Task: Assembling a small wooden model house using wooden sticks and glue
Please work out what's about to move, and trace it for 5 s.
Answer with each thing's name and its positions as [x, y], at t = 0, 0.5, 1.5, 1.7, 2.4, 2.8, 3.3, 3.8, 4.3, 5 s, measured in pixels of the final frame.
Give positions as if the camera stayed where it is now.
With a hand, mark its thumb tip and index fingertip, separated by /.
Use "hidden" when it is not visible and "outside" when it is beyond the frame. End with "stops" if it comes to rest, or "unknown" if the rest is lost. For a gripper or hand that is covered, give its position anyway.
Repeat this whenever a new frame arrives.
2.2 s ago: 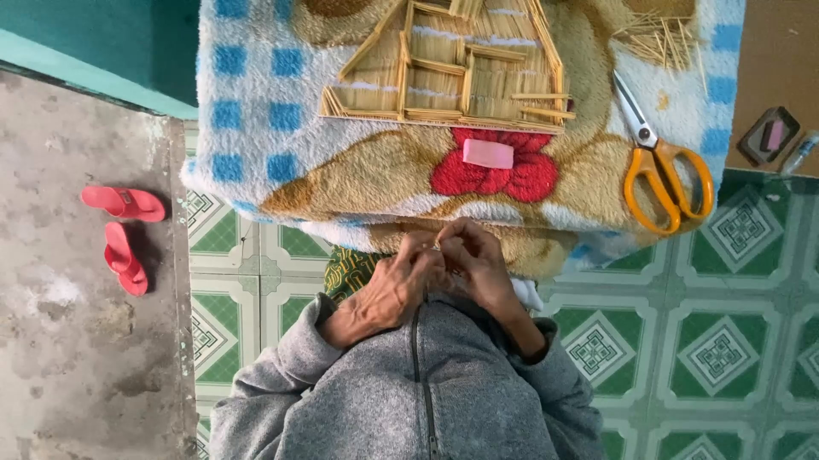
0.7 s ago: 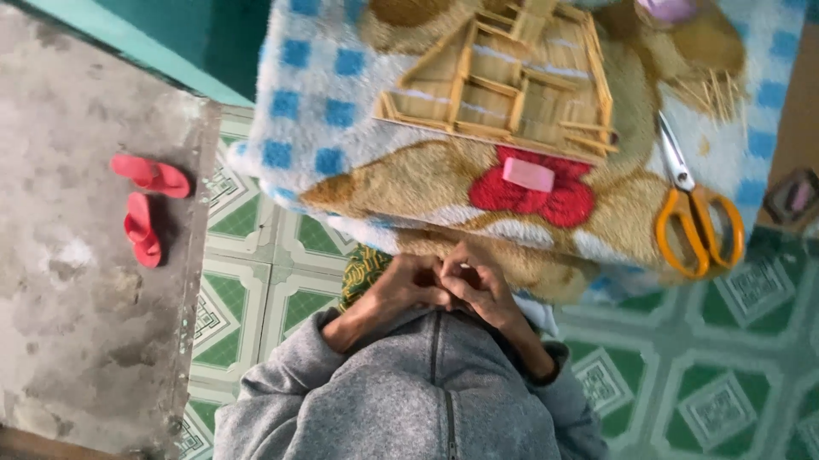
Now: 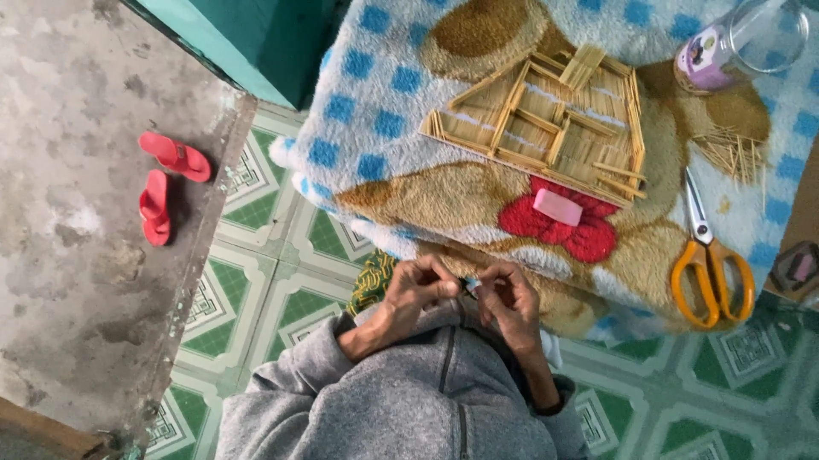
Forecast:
left hand: [463, 287]/[455, 285] [457, 279]/[456, 280] [472, 283]/[472, 262] [470, 290]/[466, 281] [451, 264]/[450, 265] [445, 258]/[445, 257] [444, 260]/[445, 259] [440, 254]/[442, 259] [462, 280]/[461, 278] [463, 286]/[463, 259]
right hand: [480, 286]/[481, 278] [461, 283]/[468, 277] [468, 275]/[471, 272] [473, 278]/[475, 276] [466, 276]/[469, 274] [473, 274]/[471, 273] [468, 279]/[471, 275] [466, 282]/[463, 281] [471, 273]/[467, 271] [460, 280]/[460, 277]

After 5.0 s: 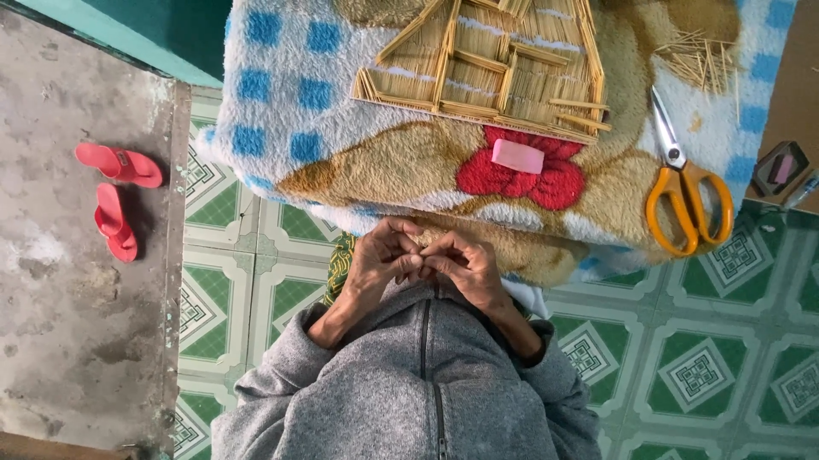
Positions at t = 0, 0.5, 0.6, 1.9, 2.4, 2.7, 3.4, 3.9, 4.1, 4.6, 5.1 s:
left hand: [425, 261]/[421, 232] [427, 260]/[421, 255] [428, 256]/[423, 254] [429, 255]/[424, 258] [425, 247]/[422, 251] [423, 252]/[420, 253] [420, 249]/[417, 251] [416, 245]/[415, 250] [421, 253]/[417, 254] [424, 286]/[441, 272] [419, 263]/[416, 266]
right hand: [421, 256]/[421, 253] [427, 249]/[426, 252] [427, 248]/[425, 251] [436, 245]/[427, 236] [437, 244]/[435, 240] [410, 264]/[417, 245] [424, 241]/[427, 239] [426, 250]/[429, 245] [431, 245]/[433, 237] [427, 249]/[429, 250] [426, 276]/[426, 248]

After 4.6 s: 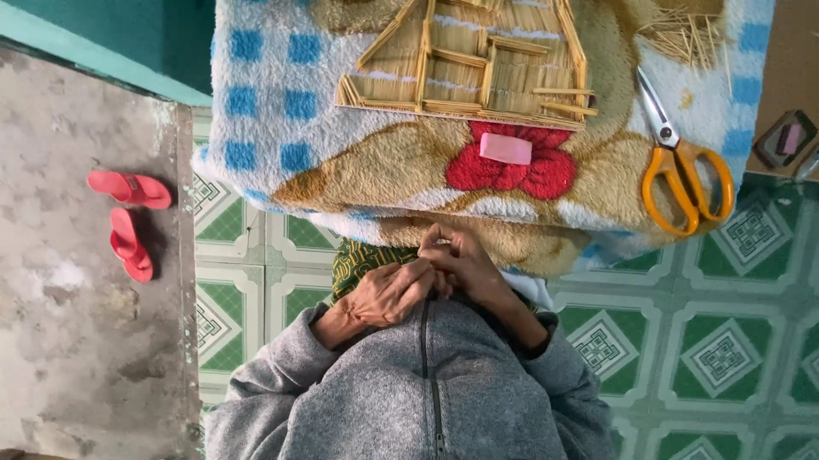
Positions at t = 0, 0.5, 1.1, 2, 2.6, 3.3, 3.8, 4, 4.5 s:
thin bent wooden sliver: [425, 257] [419, 261] [426, 255] [486, 217] [486, 236] [467, 225] [458, 251] [450, 252] [445, 235]
left hand: [418, 285]/[435, 271] [412, 263]/[410, 266] [417, 265]/[424, 268] [484, 216]/[479, 215] [487, 247]/[483, 238] [465, 227]/[457, 226] [463, 255]/[453, 251] [464, 259]/[454, 257] [439, 232]/[439, 238]
right hand: [420, 248]/[423, 249] [421, 275]/[419, 247] [428, 251]/[428, 251] [486, 225]/[489, 218] [501, 228]/[494, 221] [465, 234]/[471, 215] [461, 259]/[461, 245] [453, 264]/[455, 248] [451, 245]/[450, 237]

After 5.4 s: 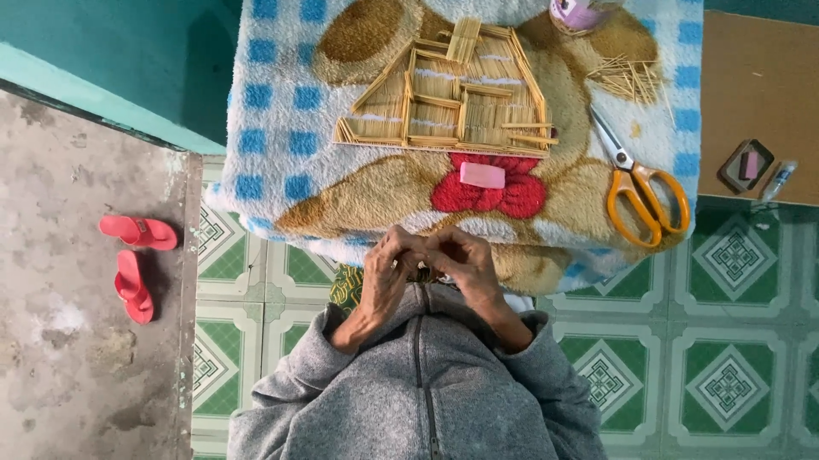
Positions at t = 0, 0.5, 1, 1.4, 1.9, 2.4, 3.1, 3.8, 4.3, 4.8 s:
thin bent wooden sliver: [424, 248] [421, 245] [417, 260] [411, 261] [414, 270] [409, 275] [411, 283] [416, 271] stops
left hand: [420, 250]/[424, 254] [416, 247]/[414, 250] [416, 259]/[415, 269] [406, 250]/[410, 260] [407, 257]/[405, 267] [397, 256]/[399, 266] [387, 260]/[393, 274] [411, 268]/[415, 271] stops
right hand: [425, 251]/[427, 252] [429, 247]/[427, 253] [425, 253]/[421, 262] [412, 263]/[408, 255] [422, 267]/[422, 271] [430, 279]/[430, 285] [443, 290]/[440, 294] [421, 273]/[421, 274] [417, 259]/[419, 258] [422, 267]/[412, 267]

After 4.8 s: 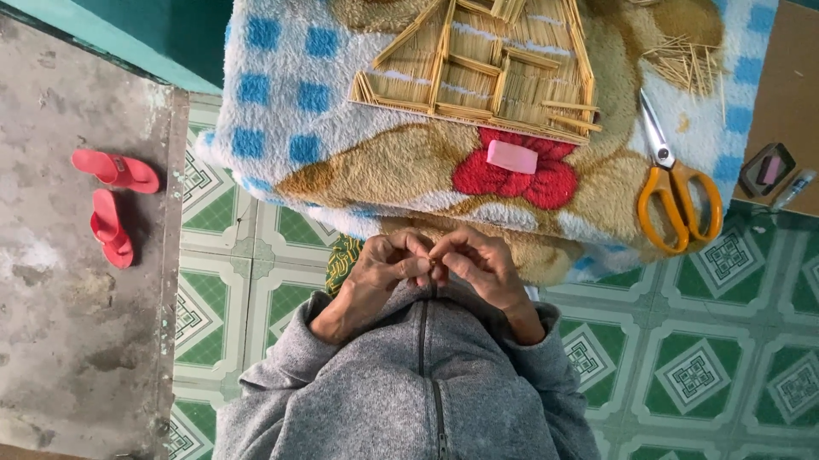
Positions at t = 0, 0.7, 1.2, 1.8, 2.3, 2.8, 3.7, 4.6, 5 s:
thin bent wooden sliver: [433, 261] [426, 254] [425, 262] [425, 264] [443, 231] [504, 214] [525, 217] [692, 132] [690, 133]
left hand: [435, 262]/[431, 263] [425, 250]/[421, 256] [416, 246]/[416, 255] [406, 244]/[409, 256] [447, 242]/[441, 239] [506, 217]/[513, 214] [534, 207]/[532, 207] [387, 155]/[391, 151] [394, 157]/[397, 169]
right hand: [442, 258]/[431, 257] [429, 254]/[427, 255] [439, 258]/[434, 263] [444, 259]/[441, 266] [448, 232]/[453, 220] [528, 213]/[529, 207] [543, 217]/[538, 218] [722, 128]/[713, 128] [655, 125]/[659, 117]

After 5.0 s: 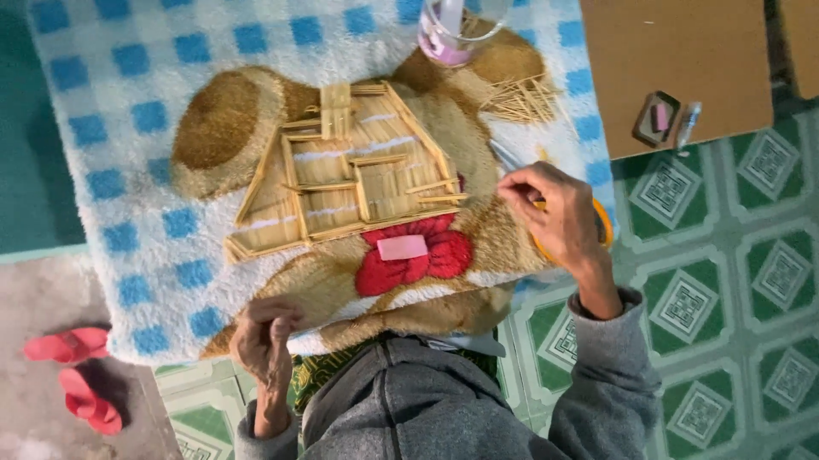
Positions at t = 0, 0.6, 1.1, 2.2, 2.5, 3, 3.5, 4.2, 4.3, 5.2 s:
small bundle of wooden sticks: [443, 198] [443, 198] [443, 198] [440, 200] [440, 200] [426, 243] [391, 319] [385, 339] [387, 338] [385, 329]
left hand: [279, 315]/[290, 318] [285, 317]/[297, 322] [283, 315]/[292, 315] [287, 318]/[292, 318] [288, 318]/[293, 316] [292, 312]/[301, 311] [391, 345]/[377, 316] [372, 360]/[362, 343] [367, 359]/[360, 344] [345, 338]/[345, 332]
right hand: [502, 191]/[502, 184] [419, 247]/[418, 247] [439, 244]/[440, 242] [461, 197]/[464, 187] [461, 198]/[462, 198] [443, 241]/[443, 238] [412, 315]/[412, 312] [402, 347]/[404, 343] [401, 346]/[404, 339] [400, 335]/[406, 331]

